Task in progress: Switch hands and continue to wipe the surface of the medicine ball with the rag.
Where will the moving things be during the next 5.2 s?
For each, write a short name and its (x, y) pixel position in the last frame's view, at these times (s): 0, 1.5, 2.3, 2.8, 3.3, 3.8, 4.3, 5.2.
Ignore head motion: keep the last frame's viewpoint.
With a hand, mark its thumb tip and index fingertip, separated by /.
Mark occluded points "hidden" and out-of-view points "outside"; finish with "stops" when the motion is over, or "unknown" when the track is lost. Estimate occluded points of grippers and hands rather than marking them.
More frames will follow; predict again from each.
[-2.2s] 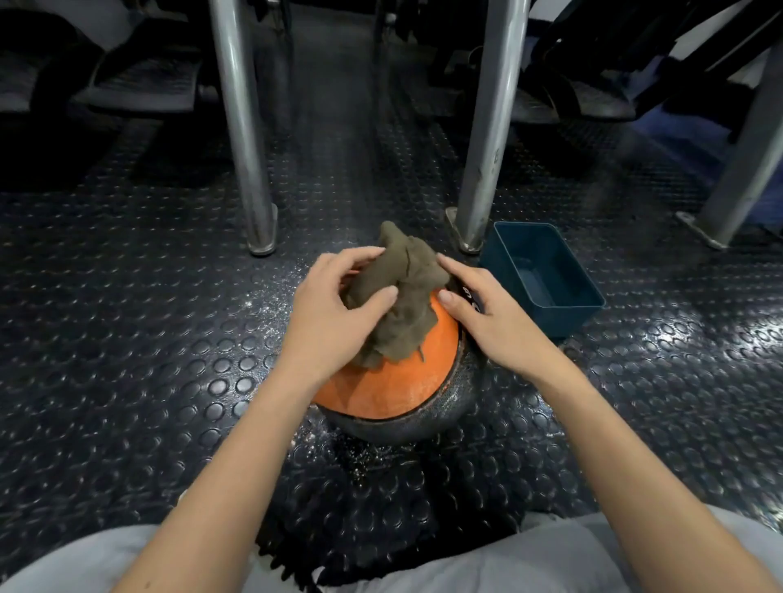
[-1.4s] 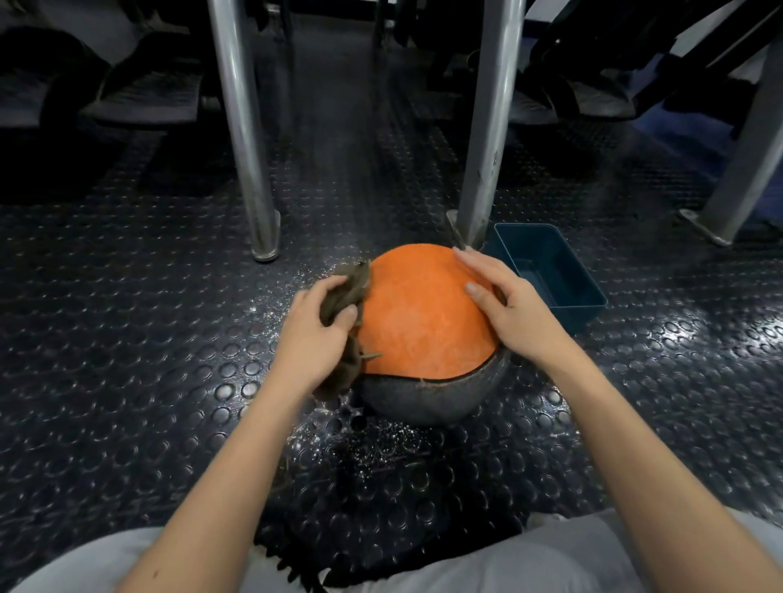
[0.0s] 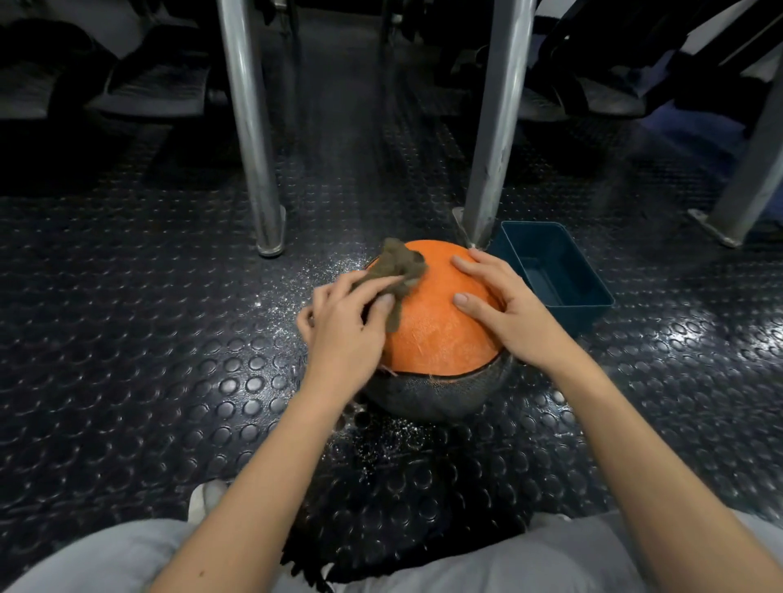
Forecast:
olive-brown rag: (385, 291) (361, 306) (405, 300) (388, 276) (399, 288) (394, 295) (366, 293) (364, 296)
left hand: (387, 287)/(399, 270) (357, 293)/(363, 272) (400, 310)/(424, 292) (384, 290)/(405, 271) (393, 296)/(418, 280) (385, 297)/(411, 280) (353, 289)/(371, 267) (354, 290)/(380, 272)
right hand: (455, 297)/(449, 257) (469, 285)/(464, 250) (471, 277)/(473, 245) (442, 293)/(445, 251) (445, 292)/(448, 249) (444, 291)/(446, 252) (442, 294)/(443, 253) (443, 297)/(443, 255)

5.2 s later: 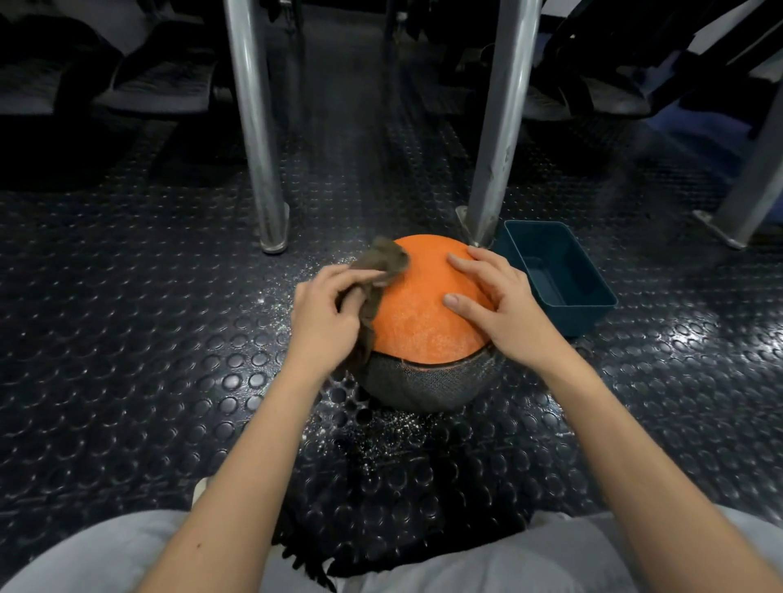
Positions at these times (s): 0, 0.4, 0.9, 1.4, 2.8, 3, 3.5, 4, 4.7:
orange and black medicine ball: (431, 324) (448, 340) (461, 349) (451, 354) stops
olive-brown rag: (367, 293) (362, 324) (429, 302) (410, 294) (429, 304) (339, 308) (329, 310) (363, 306) (393, 271)
left hand: (358, 287)/(384, 269) (359, 300)/(378, 293) (434, 308)/(460, 290) (414, 301)/(441, 286) (425, 299)/(452, 297) (337, 295)/(365, 287) (332, 300)/(358, 287) (348, 300)/(376, 285) (373, 275)/(407, 258)
right hand: (446, 295)/(447, 253) (483, 259)/(478, 241) (480, 275)/(467, 254) (458, 287)/(448, 259) (464, 277)/(454, 254) (458, 283)/(449, 254) (461, 281)/(451, 254) (456, 283)/(447, 255) (464, 294)/(451, 260)

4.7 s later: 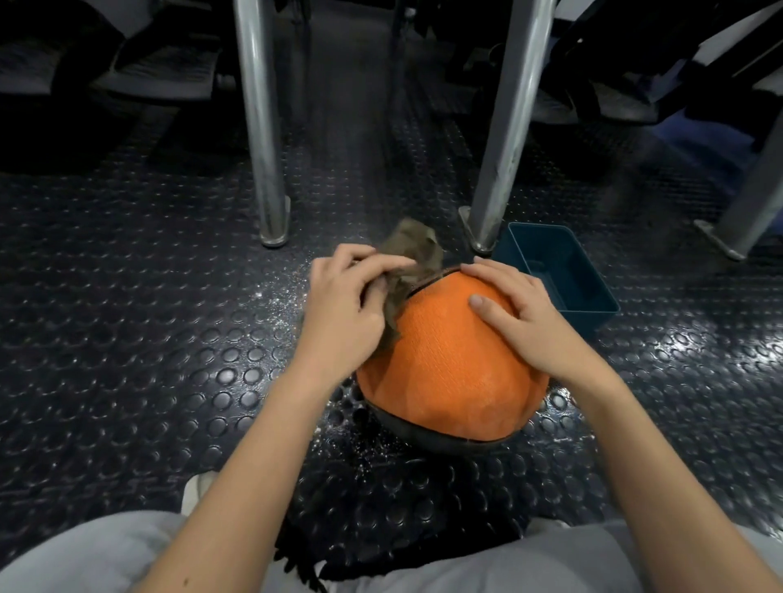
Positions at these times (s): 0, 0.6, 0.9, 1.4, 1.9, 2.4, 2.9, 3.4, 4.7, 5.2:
olive-brown rag: (399, 269) (399, 327) (351, 334) (377, 326) (404, 319) (419, 301) (366, 328) (385, 326) (387, 312) (372, 335)
left hand: (378, 272)/(414, 257) (397, 298)/(426, 289) (342, 303)/(366, 291) (375, 297)/(397, 282) (396, 307)/(435, 301) (399, 304)/(429, 294) (357, 296)/(377, 284) (385, 298)/(415, 284) (385, 291)/(400, 264) (378, 318)/(383, 285)
right hand: (472, 296)/(459, 261) (475, 311)/(459, 284) (462, 317)/(486, 267) (446, 306)/(452, 257) (483, 292)/(464, 254) (483, 285)/(463, 252) (478, 285)/(462, 251) (470, 280)/(457, 248) (480, 279)/(470, 251) (494, 273)/(485, 249)

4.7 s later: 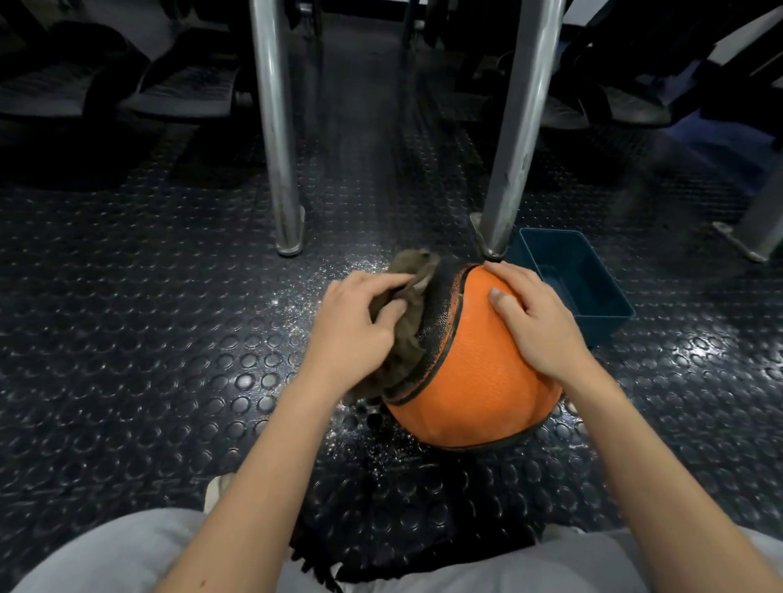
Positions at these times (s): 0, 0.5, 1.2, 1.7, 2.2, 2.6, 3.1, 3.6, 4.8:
olive-brown rag: (401, 318) (386, 340) (394, 314) (396, 318) (398, 326) (433, 318) (444, 308) (430, 298) (399, 347)
left hand: (399, 297)/(413, 271) (392, 324)/(397, 291) (392, 314)/(407, 289) (389, 314)/(407, 287) (388, 316)/(407, 281) (429, 311)/(448, 273) (435, 315)/(461, 287) (423, 290)/(447, 251) (404, 324)/(431, 300)
right hand: (492, 285)/(482, 257) (506, 279)/(497, 255) (489, 275)/(487, 253) (506, 275)/(501, 253) (506, 274)/(500, 253) (504, 275)/(499, 252) (492, 276)/(488, 254) (491, 276)/(486, 254) (471, 289)/(458, 263)

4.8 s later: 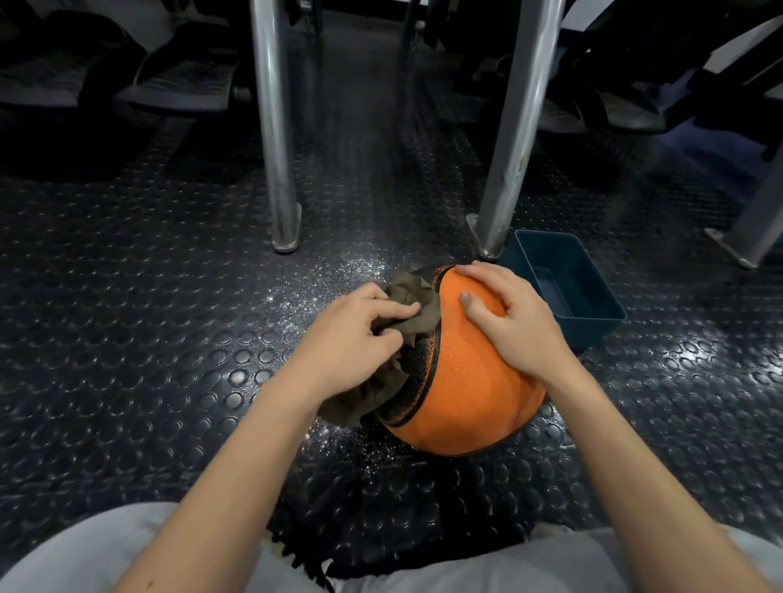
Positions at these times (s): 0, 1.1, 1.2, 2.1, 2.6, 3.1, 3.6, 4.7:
orange and black medicine ball: (454, 361) (458, 358) (459, 355) (448, 360) (443, 369) (444, 370) (452, 363) (466, 342)
olive-brown rag: (391, 345) (404, 338) (412, 361) (400, 299) (373, 281) (354, 306) (362, 304) (445, 324)
left hand: (397, 322)/(425, 299) (405, 319)/(435, 308) (421, 346)/(454, 349) (389, 290)/(424, 260) (367, 283)/(389, 259) (350, 296)/(368, 274) (360, 298)/(374, 271) (445, 326)/(467, 296)
right hand: (464, 288)/(452, 262) (474, 283)/(462, 259) (476, 278)/(467, 257) (459, 292)/(448, 264) (451, 314)/(440, 282) (453, 315)/(442, 282) (462, 300)/(449, 272) (495, 273)/(489, 253)

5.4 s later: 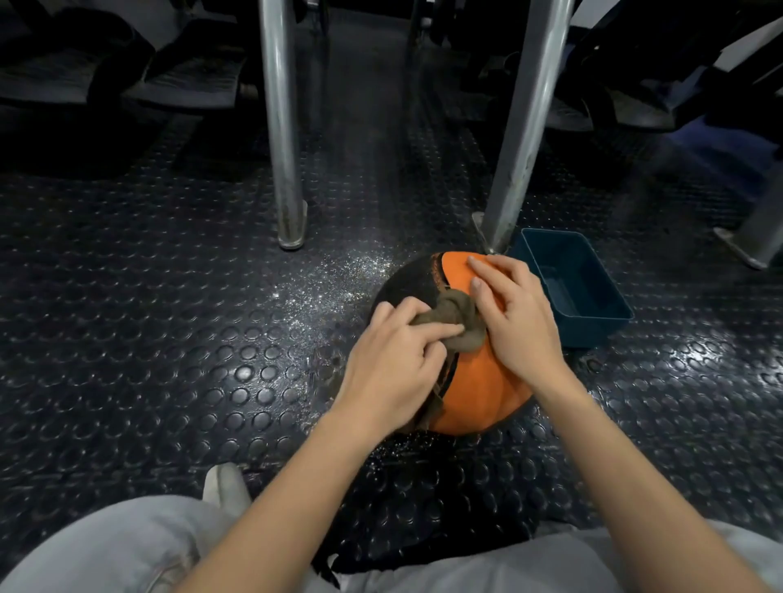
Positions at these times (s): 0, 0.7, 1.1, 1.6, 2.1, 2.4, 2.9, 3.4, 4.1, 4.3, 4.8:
orange and black medicine ball: (458, 344) (461, 342) (468, 345) (472, 342) (475, 340) (467, 336) (469, 320) stops
olive-brown rag: (440, 335) (449, 346) (382, 316) (398, 315) (400, 325) (371, 346) (409, 324) (381, 359) (393, 345) (442, 316) (399, 337)
left hand: (436, 323)/(464, 309) (451, 349)/(474, 336) (374, 284)/(393, 265) (391, 292)/(408, 268) (396, 301)/(410, 275) (362, 311)/(373, 291) (404, 298)/(418, 270) (370, 328)/(385, 306) (378, 316)/(385, 289) (443, 314)/(456, 284) (384, 309)/(390, 280)
right hand: (476, 277)/(466, 256) (491, 274)/(479, 254) (489, 282)/(481, 261) (502, 278)/(491, 258) (495, 281)/(497, 254) (470, 318)/(480, 263) (472, 292)/(482, 246) (470, 297)/(480, 250) (470, 293)/(485, 248) stops

